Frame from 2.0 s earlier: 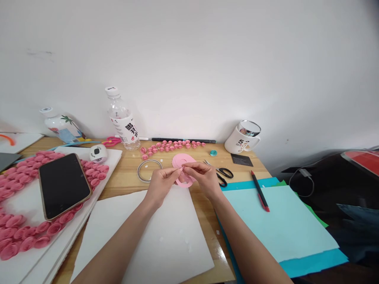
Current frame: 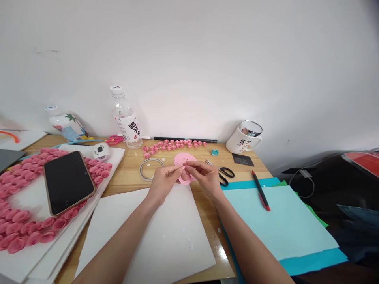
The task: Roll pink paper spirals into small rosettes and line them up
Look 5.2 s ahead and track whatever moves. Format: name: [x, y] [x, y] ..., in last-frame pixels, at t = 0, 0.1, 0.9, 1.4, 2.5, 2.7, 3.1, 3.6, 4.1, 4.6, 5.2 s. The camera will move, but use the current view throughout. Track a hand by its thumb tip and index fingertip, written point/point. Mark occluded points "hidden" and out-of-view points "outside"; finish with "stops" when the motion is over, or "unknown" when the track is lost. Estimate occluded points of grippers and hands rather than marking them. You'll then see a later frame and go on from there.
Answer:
left hand: [190, 167]/[192, 179] [192, 169]/[193, 181] [190, 168]/[193, 178] [191, 169]/[194, 179] [190, 169]/[194, 175] [188, 168]/[194, 171] [189, 168]/[195, 172] [190, 169]/[194, 173] [191, 169]/[193, 171] [185, 165]/[186, 167] [190, 171]/[189, 167]
right hand: [194, 167]/[191, 163] [193, 169]/[193, 166] [194, 167]/[191, 162] [193, 168]/[193, 164] [194, 167]/[193, 166] [193, 168]/[191, 165] [193, 169]/[192, 167] [191, 171]/[191, 167] [189, 174]/[191, 168] [187, 172]/[187, 169] [192, 169]/[195, 165]

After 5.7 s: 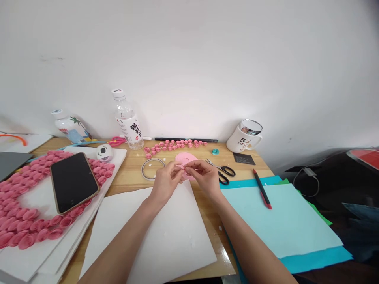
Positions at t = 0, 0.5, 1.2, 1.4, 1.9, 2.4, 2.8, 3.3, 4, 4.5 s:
pink paper spiral rosette: [182, 168] [183, 170] [185, 169] [185, 168] [184, 168] [184, 168] [184, 168] [183, 167] [152, 162] hidden
left hand: [189, 170]/[188, 165] [188, 172]/[190, 173] [188, 172]/[191, 168] [190, 172]/[191, 167] [191, 169]/[190, 166] [189, 170]/[190, 167] [191, 172]/[188, 162] [189, 170]/[189, 164] [161, 158]/[163, 155] [161, 160]/[165, 155]
right hand: [192, 168]/[191, 167] [193, 172]/[186, 171] [191, 170]/[193, 168] [191, 169]/[194, 167] [190, 169]/[191, 167] [190, 170]/[190, 167] [191, 169]/[192, 166] [190, 170]/[190, 166] [180, 176]/[172, 173] [166, 176]/[165, 169]

